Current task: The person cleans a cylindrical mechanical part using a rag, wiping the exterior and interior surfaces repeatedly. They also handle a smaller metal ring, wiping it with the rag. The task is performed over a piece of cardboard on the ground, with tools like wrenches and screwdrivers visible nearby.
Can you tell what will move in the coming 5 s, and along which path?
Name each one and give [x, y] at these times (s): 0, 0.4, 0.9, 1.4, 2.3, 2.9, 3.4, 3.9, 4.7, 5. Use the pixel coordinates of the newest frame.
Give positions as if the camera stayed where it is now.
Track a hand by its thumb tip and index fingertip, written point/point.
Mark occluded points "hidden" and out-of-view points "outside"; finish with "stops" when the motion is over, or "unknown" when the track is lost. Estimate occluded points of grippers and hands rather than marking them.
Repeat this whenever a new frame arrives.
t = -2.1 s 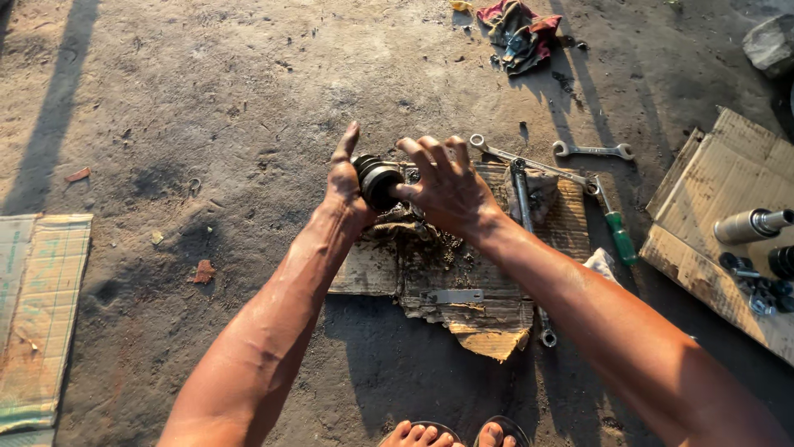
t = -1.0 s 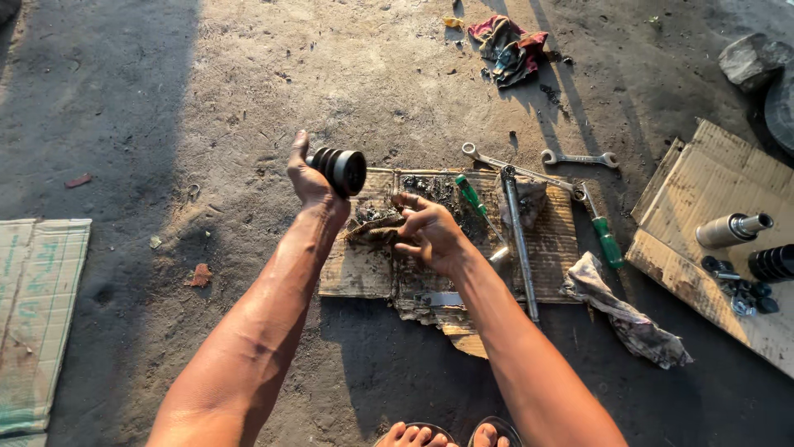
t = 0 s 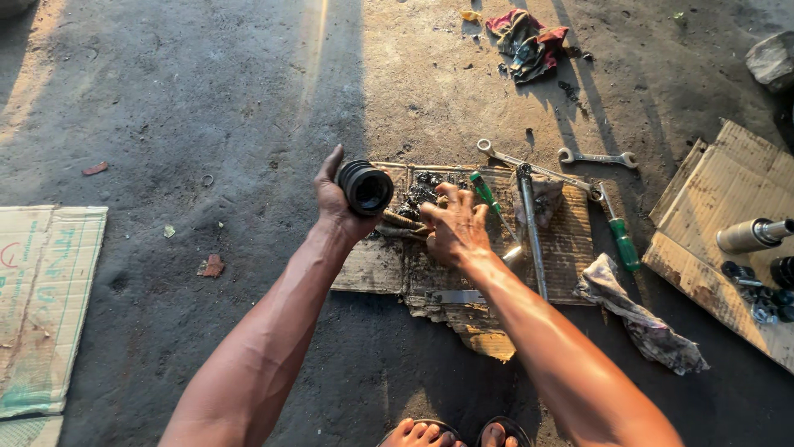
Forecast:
black ribbed rubber boot: [365, 187] [389, 186] [376, 171] [380, 187] [388, 189] [397, 190] [398, 180] [363, 171] [374, 186] [383, 181]
left hand: [338, 144]/[363, 158] [374, 142]/[390, 155] [367, 134]/[371, 143] [363, 154]/[378, 165] [380, 155]/[392, 163] [394, 164]/[382, 145] [390, 125]/[391, 144] [332, 125]/[353, 139] [337, 143]/[386, 155] [341, 135]/[363, 169]
right hand: [434, 235]/[429, 223] [439, 219]/[410, 185] [427, 231]/[420, 194] [447, 230]/[454, 230] [418, 195]/[429, 196] [391, 238]/[393, 204] [388, 222]/[400, 202] [423, 231]/[415, 188] [452, 234]/[460, 217] [432, 227]/[418, 202]

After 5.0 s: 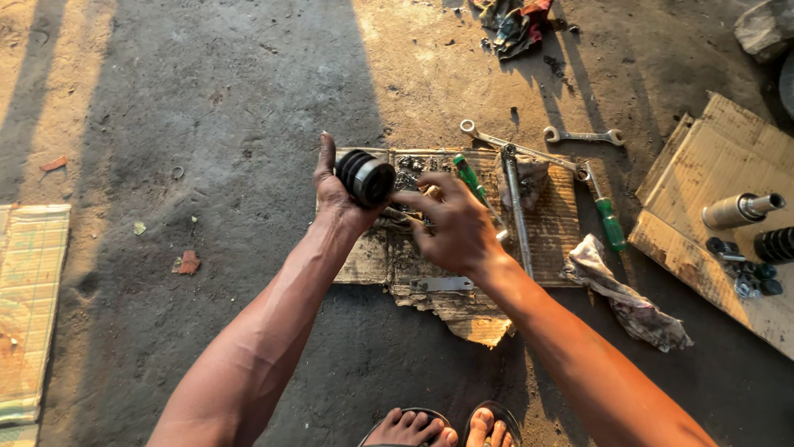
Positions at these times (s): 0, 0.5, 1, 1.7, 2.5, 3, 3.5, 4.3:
black ribbed rubber boot: [365, 176] [378, 171] [370, 176] [377, 180] [344, 171] [371, 176] [400, 187] [390, 179]
left hand: [318, 128]/[343, 164] [369, 131]/[374, 137] [367, 146]/[366, 124] [383, 151]/[371, 144] [321, 135]/[365, 150] [347, 135]/[375, 155] [387, 148]/[408, 168] [413, 201]/[389, 138]
right hand: [416, 223]/[401, 197] [414, 185]/[402, 183] [368, 237]/[368, 202] [374, 224]/[367, 202] [420, 230]/[422, 229] [424, 212]/[423, 181] [425, 185]/[428, 190] [454, 251]/[450, 209]

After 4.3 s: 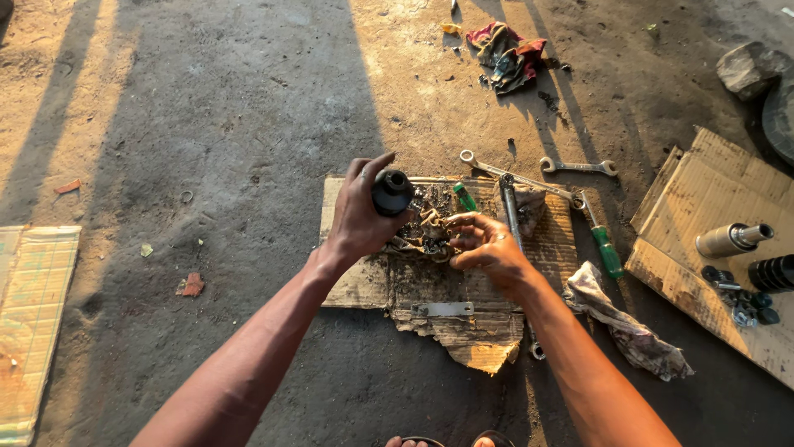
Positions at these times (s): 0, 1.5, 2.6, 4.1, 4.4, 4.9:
black ribbed rubber boot: [392, 192] [292, 231] stops
dirty grey-white rag: [624, 325] [624, 325] [431, 206] [382, 196] [383, 204] [366, 169]
left hand: [414, 215]/[391, 154] [310, 241]/[282, 193] [415, 193]/[411, 180] [393, 161]/[410, 168] [382, 160]/[397, 163] [373, 145]/[389, 154]
right hand: [454, 263]/[449, 223] [559, 256]/[570, 227] [440, 167]/[469, 128] [424, 208]/[431, 140] [386, 220]/[368, 159] [394, 239]/[392, 211]

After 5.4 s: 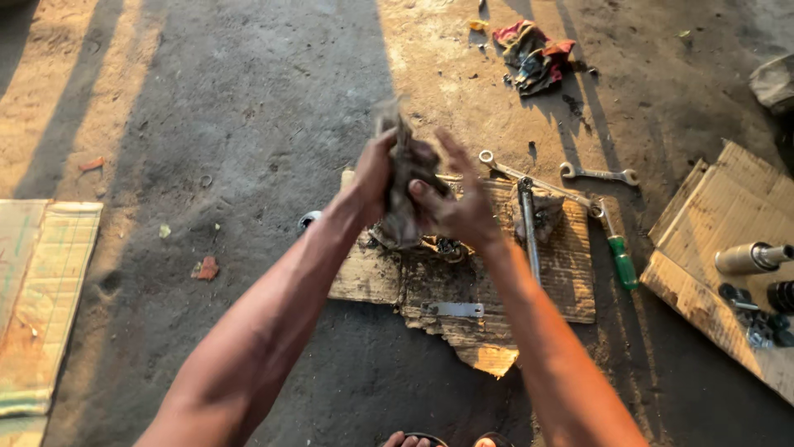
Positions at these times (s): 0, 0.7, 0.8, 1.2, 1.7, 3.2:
black ribbed rubber boot: [309, 223] [309, 223] [309, 223] [326, 208] [346, 190] [405, 216]
dirty grey-white rag: [407, 180] [400, 194] [410, 201] [439, 192] [495, 206] [422, 233]
left hand: [400, 126]/[427, 149] [362, 131]/[419, 125] [374, 128]/[418, 126] [399, 146]/[415, 148] [345, 220]/[348, 187] [392, 242]/[421, 220]
right hand: [415, 186]/[435, 136] [426, 173]/[421, 177] [427, 166]/[414, 177] [463, 148]/[457, 155] [523, 166]/[502, 171] [441, 235]/[430, 234]

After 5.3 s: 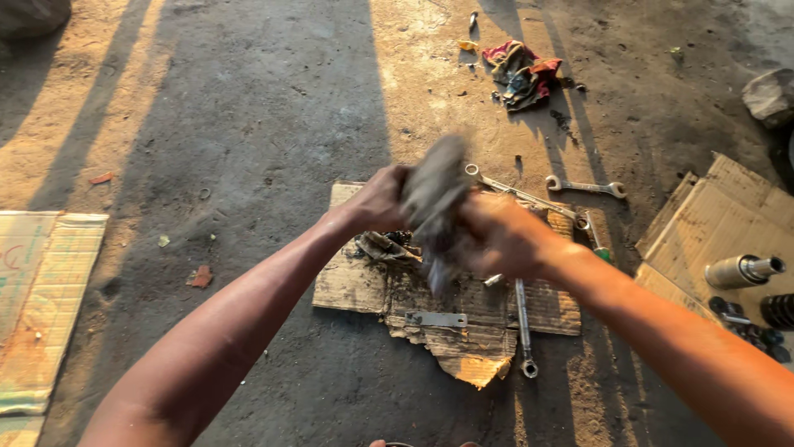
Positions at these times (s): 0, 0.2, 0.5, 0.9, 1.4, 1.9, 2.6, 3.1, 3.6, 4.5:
black ribbed rubber boot: [406, 194] [413, 194] [421, 195] [407, 207] [386, 224] [396, 210] [408, 194] [428, 203] [423, 186] [411, 150]
dirty grey-white rag: [435, 201] [430, 213] [446, 190] [427, 209] [425, 221] [450, 175] [499, 146] [448, 209] [457, 207] [444, 168]
left hand: [426, 234]/[432, 189] [421, 251]/[437, 192] [426, 216]/[419, 196] [423, 157]/[418, 158] [408, 226]/[440, 220] [436, 187]/[437, 153] [404, 231]/[420, 195] [414, 250]/[430, 212] [433, 191]/[439, 161] [417, 122]/[426, 120]
right hand: [501, 189]/[481, 189] [459, 233]/[458, 224] [462, 226]/[457, 223] [448, 170]/[435, 179] [451, 221]/[441, 216] [460, 171]/[451, 180] [516, 168]/[510, 157] [462, 243]/[454, 239] [432, 220]/[434, 217] [412, 203]/[415, 196]

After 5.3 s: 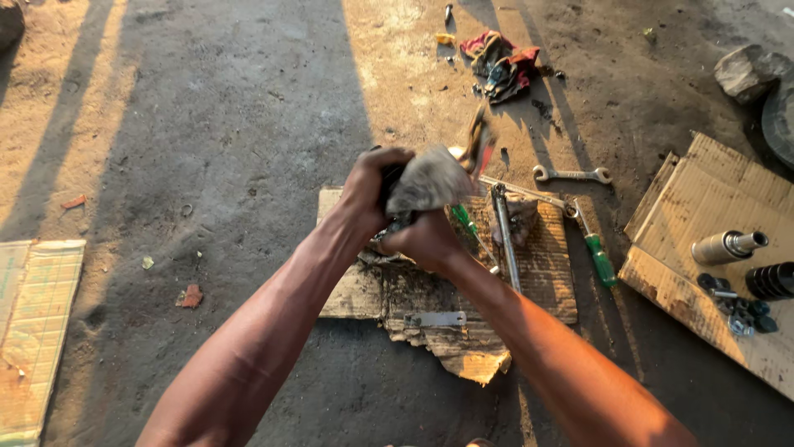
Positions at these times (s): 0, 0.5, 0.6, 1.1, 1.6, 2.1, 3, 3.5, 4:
black ribbed rubber boot: [390, 181] [384, 177] [381, 177] [340, 184] [359, 198] [415, 245] [375, 208] [404, 202] [418, 208]
dirty grey-white rag: [434, 179] [434, 185] [409, 198] [531, 217] [465, 204] [457, 229] [399, 213] [436, 214] [423, 276]
left hand: [398, 149]/[404, 152] [390, 152]/[397, 151] [378, 152]/[385, 144] [310, 149]/[346, 153] [340, 158]/[360, 165] [435, 203]/[448, 212] [377, 170]/[395, 173] [420, 182]/[416, 174] [423, 216]/[450, 195]
right hand: [390, 235]/[391, 214] [394, 207]/[396, 218] [409, 184]/[396, 196] [478, 238]/[494, 234] [452, 188]/[446, 194] [466, 185]/[451, 167] [425, 258]/[416, 235] [423, 255]/[425, 232] [408, 278]/[393, 257]

